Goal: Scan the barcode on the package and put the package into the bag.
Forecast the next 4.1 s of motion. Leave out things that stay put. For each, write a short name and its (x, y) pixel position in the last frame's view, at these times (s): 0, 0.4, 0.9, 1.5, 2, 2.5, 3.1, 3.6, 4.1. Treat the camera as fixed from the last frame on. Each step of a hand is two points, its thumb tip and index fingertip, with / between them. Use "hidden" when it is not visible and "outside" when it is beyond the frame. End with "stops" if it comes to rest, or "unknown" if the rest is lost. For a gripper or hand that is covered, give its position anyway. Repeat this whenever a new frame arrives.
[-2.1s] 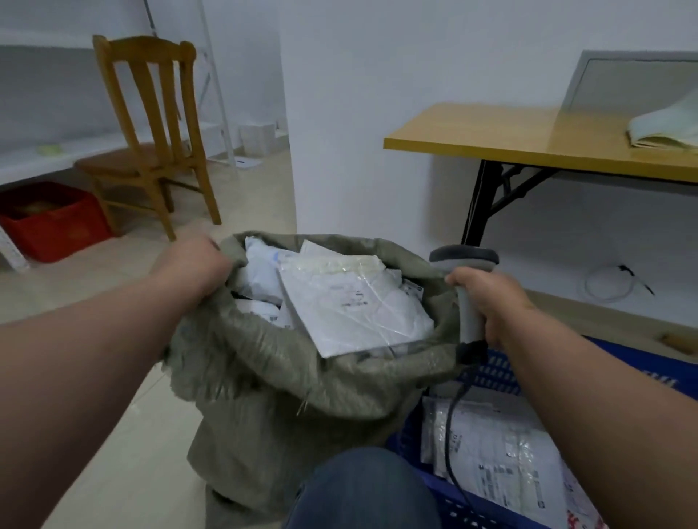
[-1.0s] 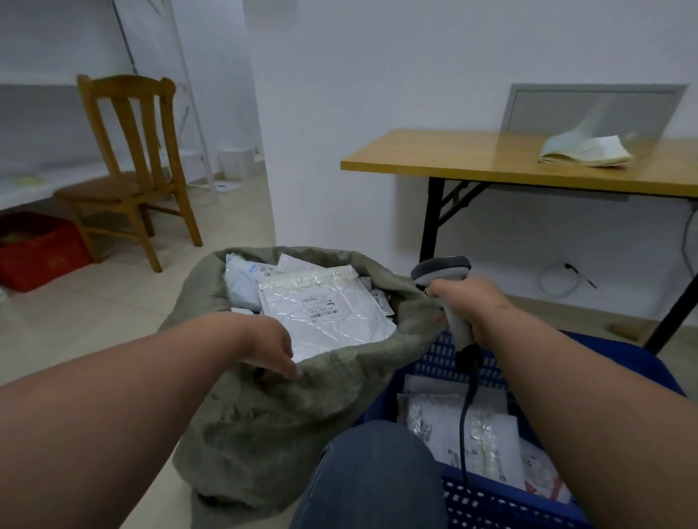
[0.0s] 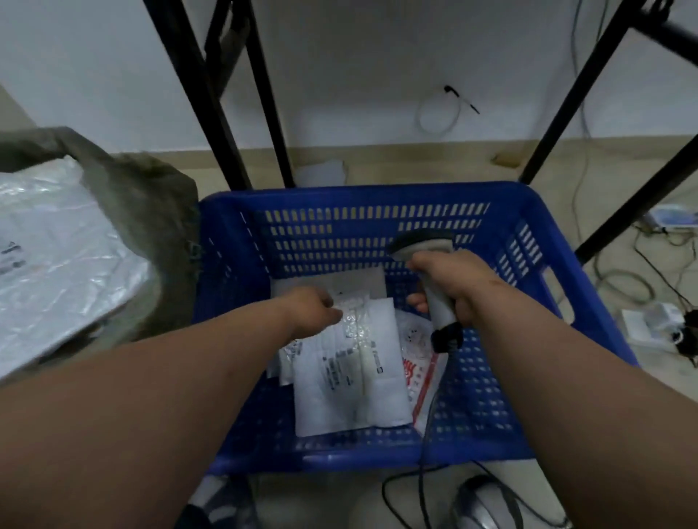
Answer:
gray and black barcode scanner: (434, 282) (426, 298) (408, 321) (436, 288) (559, 214) (455, 216) (389, 238) (412, 233) (413, 254)
white padded mailer with yellowish tape: (351, 369) (351, 364) (355, 378) (366, 347) (351, 227) (288, 219) (266, 190) (218, 158) (230, 142)
left hand: (341, 311)/(328, 301) (328, 342)/(305, 338) (317, 361)/(318, 369) (320, 320)/(323, 318) (281, 162)/(295, 171) (133, 171)/(154, 165) (67, 140)/(86, 130) (77, 159)/(33, 94) (79, 155)/(27, 85)
right hand: (406, 265)/(415, 267) (405, 284)/(408, 291) (392, 306)/(393, 319) (419, 278)/(419, 286) (530, 195)/(525, 202) (403, 209)/(405, 207) (336, 252)/(352, 262) (344, 194)/(338, 231) (346, 198)/(327, 245)

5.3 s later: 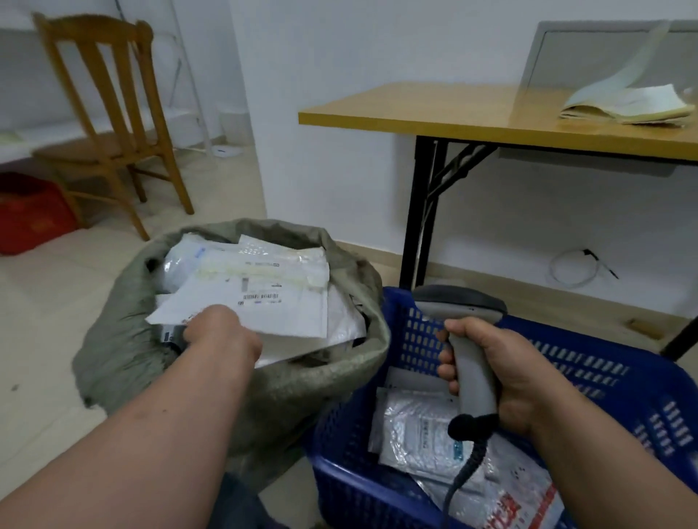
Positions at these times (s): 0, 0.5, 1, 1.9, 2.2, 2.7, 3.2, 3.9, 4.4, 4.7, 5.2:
gray and black barcode scanner: (467, 351) (478, 348) (544, 377) (516, 415) (530, 420) (609, 385) (675, 413) (651, 412) (663, 423) (665, 423) (574, 374)
white padded mailer with yellowish tape: hidden (256, 300) (221, 292) stops
white bubble mailer with teal label: (428, 436) (428, 436) (428, 436) (427, 441) (443, 431) (497, 393) (488, 323) (475, 329) (476, 328) (475, 328) (372, 246)
right hand: (439, 325)/(433, 338) (452, 323)/(448, 335) (518, 347)/(517, 360) (500, 393)/(500, 404) (512, 400)/(514, 410) (581, 359)/(583, 370) (633, 410)/(649, 422) (631, 431)/(644, 432) (646, 446)/(654, 444) (648, 446)/(657, 445) (557, 394)/(569, 396)

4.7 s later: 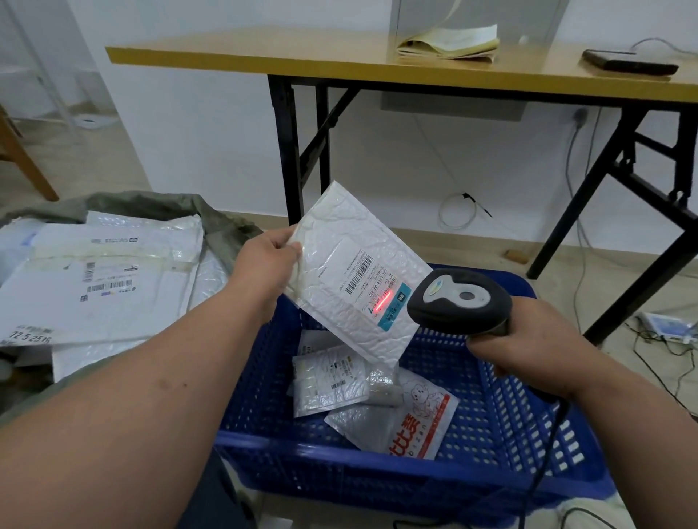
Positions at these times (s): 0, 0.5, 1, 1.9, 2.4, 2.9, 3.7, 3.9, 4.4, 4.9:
gray and black barcode scanner: (476, 322) (410, 295) (304, 279) (426, 315) (406, 333) (412, 344) (480, 299) (473, 302) (444, 298) (433, 296)
white bubble mailer with teal label: (358, 275) (246, 207) (95, 269) (95, 275) stops
small white bubble mailer with yellow sticker: (330, 381) (330, 381) (330, 381) (330, 381) (332, 374) (341, 368) (380, 270) (362, 251) (350, 253) (345, 256)
left hand: (294, 244)/(305, 228) (141, 231)/(115, 196) (37, 299)/(2, 310) (361, 331)/(359, 321) (328, 392)/(312, 390) (314, 383)/(306, 387) (317, 254)/(334, 246) (278, 234)/(297, 227) (265, 230)/(285, 226) (254, 235)/(280, 227)
right hand: (465, 344)/(469, 341) (398, 316)/(406, 316) (294, 295)/(300, 298) (403, 299)/(408, 305) (389, 319)/(393, 326) (395, 331)/(399, 338) (451, 298)/(457, 304) (451, 320)/(454, 309) (437, 326)/(449, 326) (427, 325)/(441, 321)

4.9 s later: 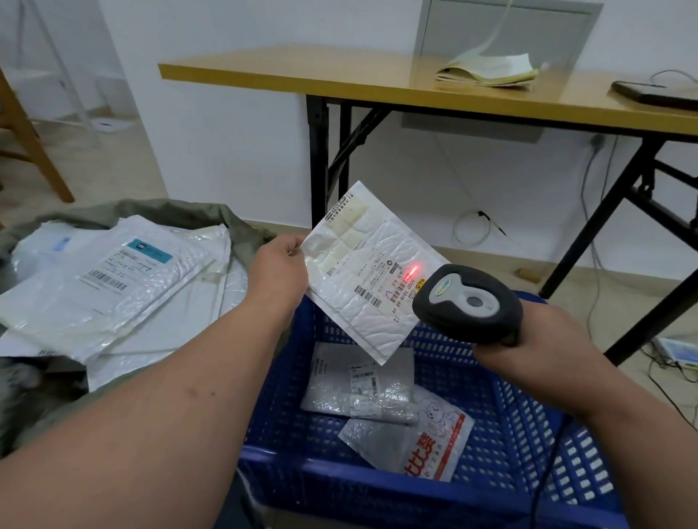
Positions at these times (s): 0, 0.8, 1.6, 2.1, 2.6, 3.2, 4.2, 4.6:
gray and black barcode scanner: (480, 321) (339, 291) (455, 332) (445, 341) (451, 355) (501, 326) (510, 309) (507, 309)
small white bubble mailer with yellow sticker: (371, 272) (137, 267) (124, 275) stops
translucent bubble mailer with white labels: (360, 383) (360, 383) (360, 383) (360, 383) (359, 377) (386, 344) (369, 247) (366, 247)
left hand: (293, 250)/(320, 243) (85, 299)/(47, 292) (401, 323)/(401, 313) (361, 404)/(362, 411) (350, 389)/(354, 392) (378, 352)/(378, 347) (362, 276)/(358, 266) (357, 274)/(353, 264)
right hand: (472, 348)/(490, 347) (334, 312)/(343, 315) (428, 316)/(434, 325) (427, 325)/(430, 332) (434, 342)/(438, 349) (479, 306)/(480, 316) (479, 278)/(477, 292) (478, 280)/(475, 293)

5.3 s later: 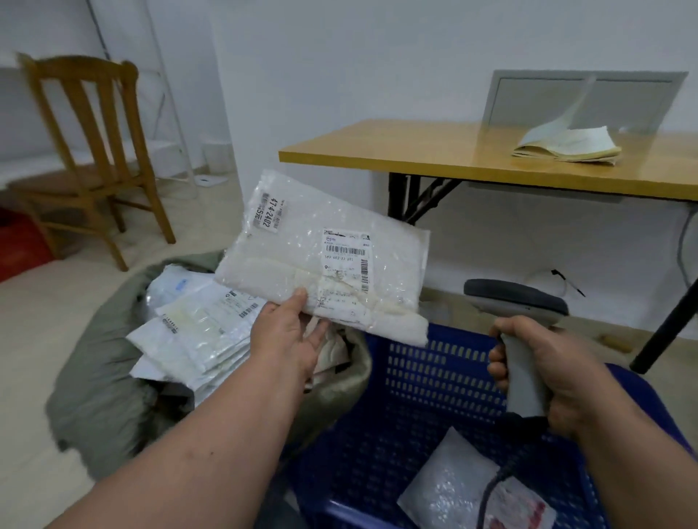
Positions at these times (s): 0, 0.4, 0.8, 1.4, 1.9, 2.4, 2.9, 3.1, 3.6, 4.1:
gray and black barcode scanner: (520, 351) (439, 346) (435, 352) (501, 375) (563, 414) (553, 443) (567, 451) (585, 444) (657, 414) (672, 440)
translucent bubble mailer with white labels: (329, 260) (224, 304) (222, 294) stops
white mailer with red print: (471, 491) (471, 491) (471, 491) (471, 491) (471, 491) (480, 514) outside (504, 503) (495, 401) (522, 394)
left hand: (310, 293)/(304, 287) (204, 324)/(210, 322) (206, 322)/(223, 326) (381, 303)/(386, 308) (461, 428)/(459, 438) (449, 487)/(424, 478) (458, 484)/(444, 479) (461, 475)/(466, 468) (472, 386)/(474, 350) (455, 361)/(459, 348)
right hand: (489, 321)/(485, 335) (411, 321)/(410, 334) (408, 327)/(409, 338) (472, 346)/(473, 358) (538, 385)/(539, 395) (530, 419)/(531, 431) (543, 426)/(545, 437) (559, 416)/(562, 428) (620, 376)/(618, 388) (628, 401)/(623, 414)

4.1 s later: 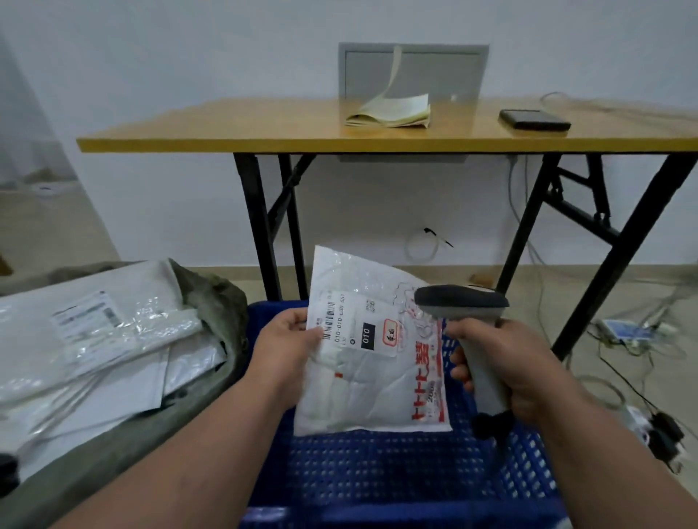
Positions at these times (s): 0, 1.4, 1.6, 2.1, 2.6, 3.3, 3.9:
gray and black barcode scanner: (476, 351) (383, 342) (380, 332) (340, 298) (238, 300) (260, 239) (304, 250)
white mailer with red print: (373, 347) (325, 356) (316, 355) (154, 272) (36, 338) outside outside
left hand: (318, 332)/(321, 319) (297, 314)/(311, 305) (286, 317)/(303, 304) (83, 299)/(69, 275) outside (83, 266)/(94, 243) (171, 273)/(175, 258)
right hand: (445, 329)/(445, 341) (379, 375)/(379, 360) (373, 362)/(376, 350) (319, 316)/(326, 320) (214, 307)/(227, 317) (226, 223)/(234, 232) (271, 228)/(285, 243)

